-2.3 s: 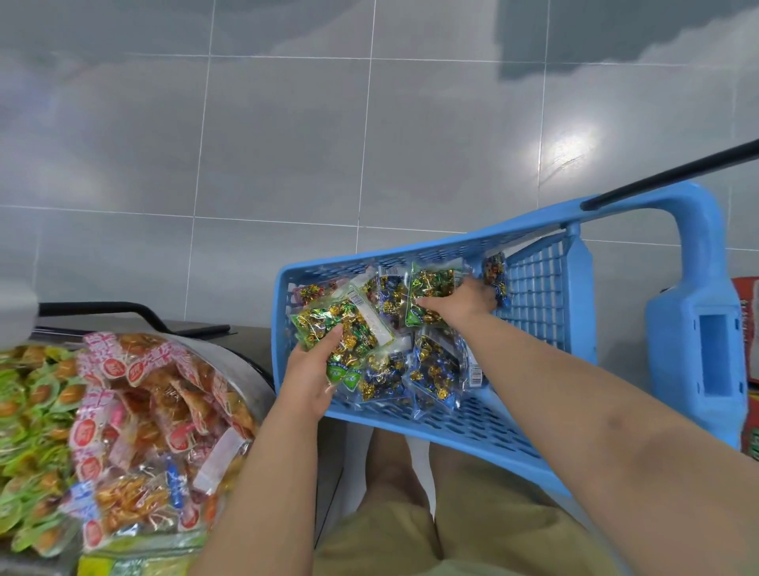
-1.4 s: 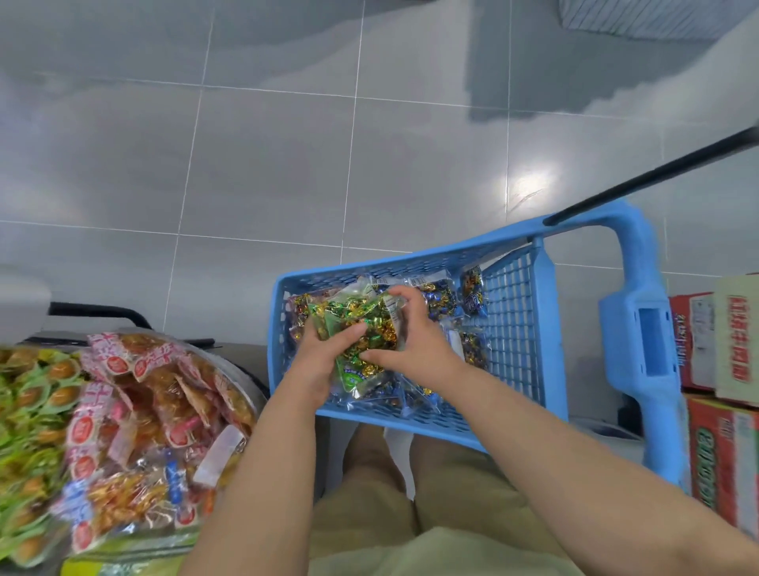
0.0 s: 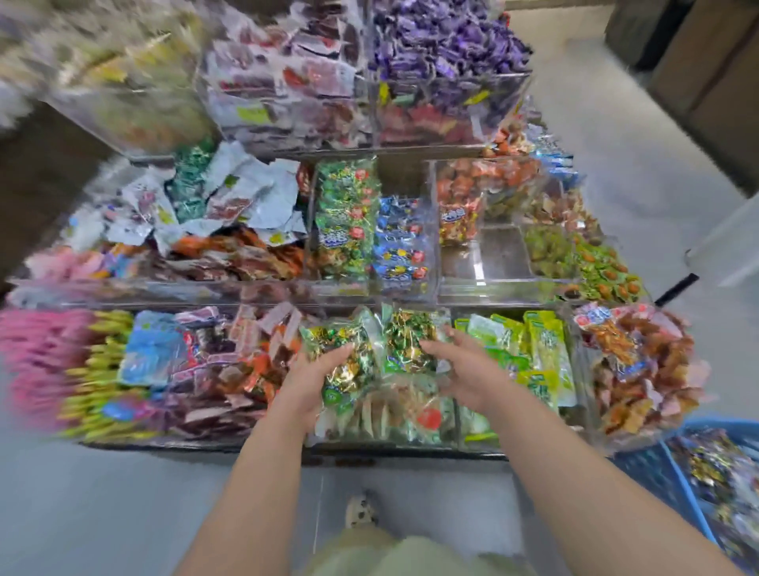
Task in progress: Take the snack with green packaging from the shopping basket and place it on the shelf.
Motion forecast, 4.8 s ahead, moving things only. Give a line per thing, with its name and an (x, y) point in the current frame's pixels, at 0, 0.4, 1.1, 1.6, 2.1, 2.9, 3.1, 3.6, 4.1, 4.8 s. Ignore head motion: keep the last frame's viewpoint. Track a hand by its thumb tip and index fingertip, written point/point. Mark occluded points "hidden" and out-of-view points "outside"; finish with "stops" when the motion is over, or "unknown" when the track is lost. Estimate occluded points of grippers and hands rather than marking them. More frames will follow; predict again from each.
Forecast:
green snack packet: (412, 338) (356, 244) (326, 221) (260, 171) (268, 194) (318, 231) (310, 229) (281, 189) stops
green snack packet: (339, 356) (232, 286) (229, 221) (216, 203) (223, 179) (239, 174) (239, 171) (276, 141) (259, 175) (307, 207)
green snack packet: hidden hidden hidden hidden hidden hidden hidden (273, 230) (257, 203) (264, 213)
left hand: (355, 344)/(322, 327) (262, 275)/(234, 273) (241, 225)/(214, 230) (245, 204)/(212, 217) (269, 185)/(237, 185) (271, 187)/(240, 186) (270, 188)/(249, 188) (266, 181)/(247, 199) (289, 195)/(276, 194) (264, 195)/(247, 185)
right hand: (415, 343)/(433, 326) (390, 258)/(394, 244) (354, 234)/(362, 221) (298, 218)/(321, 193) (301, 204)/(338, 199) (340, 263)/(352, 221) (329, 268)/(349, 214) (329, 195)/(334, 175) (297, 219)/(330, 181) (347, 270)/(348, 250)

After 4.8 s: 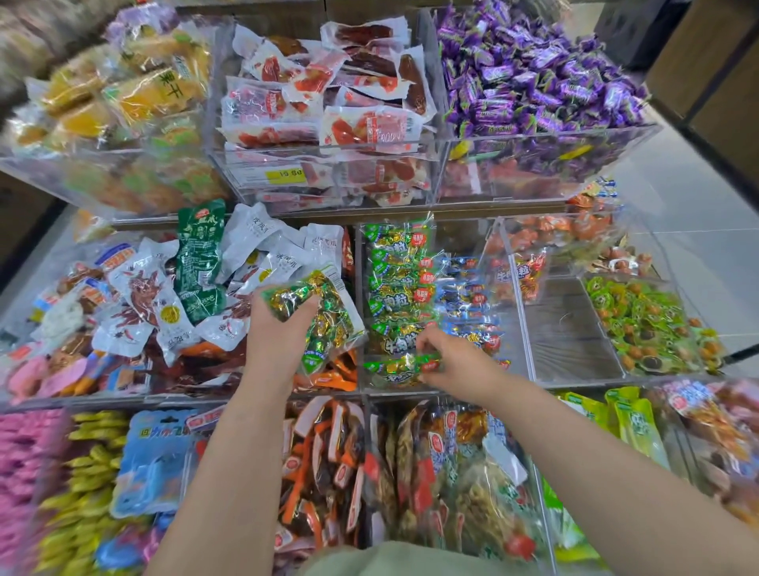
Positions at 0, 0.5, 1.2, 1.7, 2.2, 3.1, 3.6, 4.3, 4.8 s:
green snack packet: (397, 336) (408, 341) (397, 333) (397, 331) (426, 343) stops
green snack packet: (315, 318) (330, 313) (333, 315) (363, 384) (401, 348) (447, 304) (474, 257) (505, 236) (495, 251)
left hand: (315, 294)/(292, 281) (327, 290)/(309, 278) (331, 296)/(310, 282) (370, 375)/(365, 350) (393, 342)/(381, 326) (431, 292)/(413, 278) (401, 223)/(442, 245) (464, 364)/(459, 305) (401, 328)/(407, 314)
right hand: (417, 373)/(419, 349) (397, 371)/(418, 313) (405, 334)/(423, 316) (411, 307)/(421, 274) (432, 365)/(420, 336) (443, 312)/(443, 288) (481, 293)/(464, 258) (494, 264)/(512, 251) (484, 275)/(499, 260)

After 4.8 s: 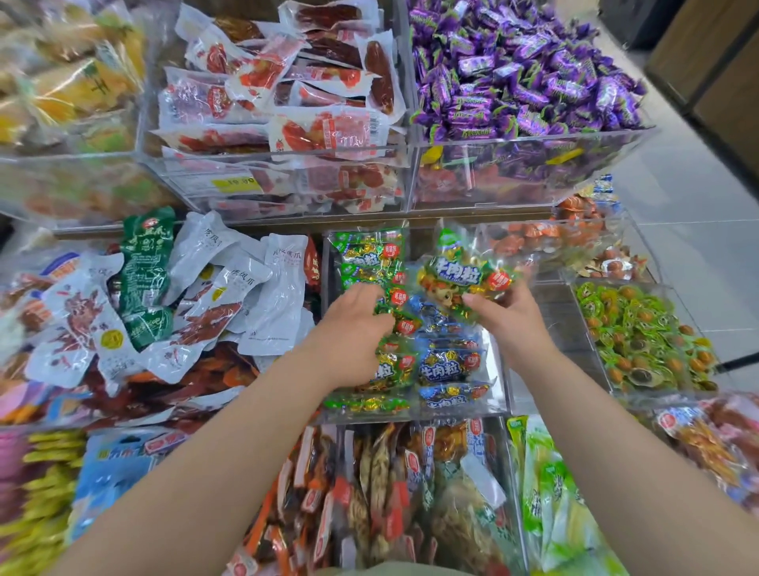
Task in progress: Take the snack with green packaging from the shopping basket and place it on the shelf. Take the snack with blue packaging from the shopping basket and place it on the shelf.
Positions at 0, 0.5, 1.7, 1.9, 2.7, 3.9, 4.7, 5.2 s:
green snack packet: (464, 279) (386, 306) (387, 334) (387, 334) (387, 334) hidden hidden hidden
left hand: (368, 352)/(377, 335) (395, 384)/(374, 330) (393, 385)/(396, 274) (384, 342)/(386, 310) (387, 418)/(398, 298) (421, 351)/(422, 326) outside outside
right hand: (459, 295)/(477, 276) (394, 327)/(397, 311) (426, 305)/(420, 297) (413, 378)/(409, 360) (409, 284)/(440, 271) (469, 335)/(464, 338) outside outside

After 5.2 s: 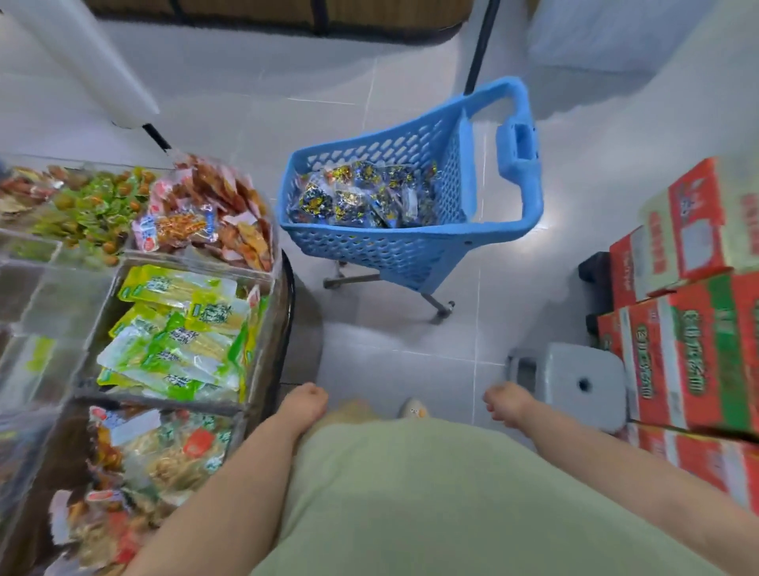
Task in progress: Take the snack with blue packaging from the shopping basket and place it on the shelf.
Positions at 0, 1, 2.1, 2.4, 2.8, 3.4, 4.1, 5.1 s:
blue snack packet: hidden (384, 190) (380, 186) (352, 149) (337, 175) (344, 176) (309, 173) (280, 153)
blue snack packet: hidden (430, 229) (430, 229) (430, 229) (426, 221) (393, 190) (337, 235) (323, 212)
blue snack packet: hidden hidden hidden (377, 141) (377, 141) (377, 141) (391, 202) (335, 86)
left hand: (320, 396)/(324, 411) (314, 179)/(315, 181) (325, 190)/(327, 202) (338, 160)/(340, 173) (337, 174)/(313, 198) (338, 172)/(325, 186) (326, 177)/(321, 187) (299, 156)/(295, 168)
right hand: (489, 395)/(489, 394) (414, 194)/(414, 205) (376, 196)/(388, 183) (364, 154)/(372, 150) (407, 170)/(420, 163) (392, 140)/(391, 134) (399, 211)/(391, 199) (349, 114)/(345, 97)

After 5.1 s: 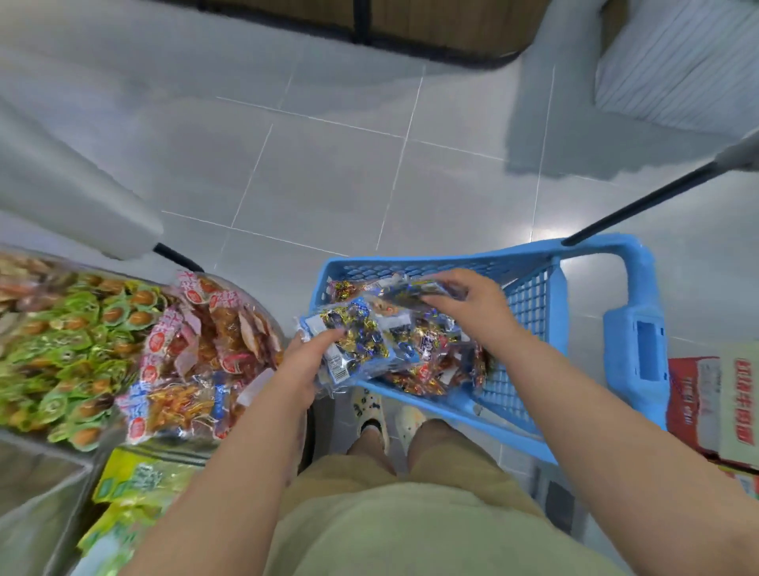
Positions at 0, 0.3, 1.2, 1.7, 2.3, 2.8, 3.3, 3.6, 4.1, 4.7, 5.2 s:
blue snack packet: (320, 330) hidden hidden hidden hidden hidden hidden hidden hidden outside outside
blue snack packet: (357, 337) (269, 422) outside outside outside outside outside outside outside outside outside
blue snack packet: (415, 291) (296, 358) outside outside outside outside outside outside outside stops
left hand: (344, 330)/(335, 328) (246, 382)/(266, 379) outside outside outside outside outside outside unknown
right hand: (422, 300)/(420, 276) (354, 366)/(311, 352) outside outside outside outside outside outside outside outside outside

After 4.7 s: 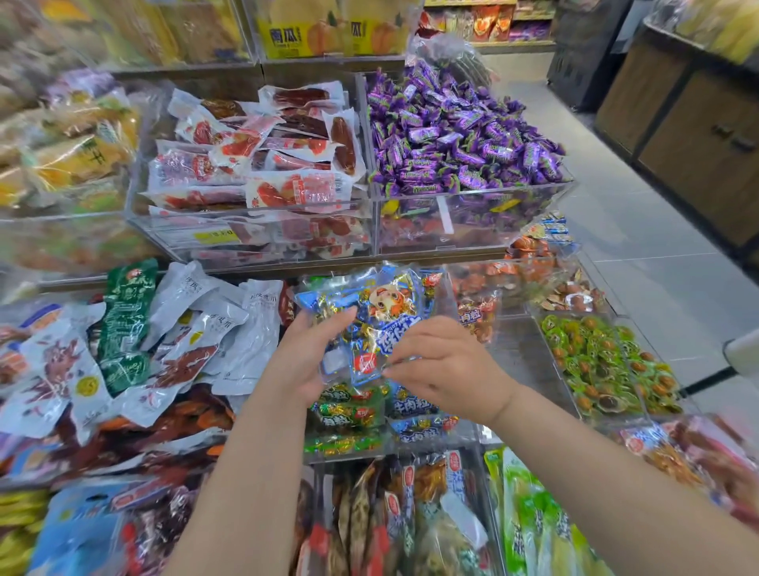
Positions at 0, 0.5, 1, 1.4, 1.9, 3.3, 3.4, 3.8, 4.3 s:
blue snack packet: (325, 311) (325, 313) (323, 306) (316, 317) (324, 317) (400, 329) (415, 298) (415, 323) (413, 326)
blue snack packet: (381, 318) (382, 315) (446, 246) (405, 298) (405, 298) (404, 281) stops
left hand: (354, 307)/(340, 301) (361, 313)/(330, 300) (324, 292)/(297, 295) (315, 308)/(280, 310) (326, 307)/(294, 309) (369, 362)/(378, 334) (357, 331)/(357, 326) (382, 370)/(358, 321) (398, 363)/(372, 300)
right hand: (386, 368)/(384, 365) (398, 320)/(403, 328) (445, 261)/(461, 246) (420, 296)/(395, 279) (413, 291)/(386, 276) (408, 342)/(403, 309) (425, 310)/(425, 284) (426, 312)/(418, 304) (429, 305)/(420, 295)

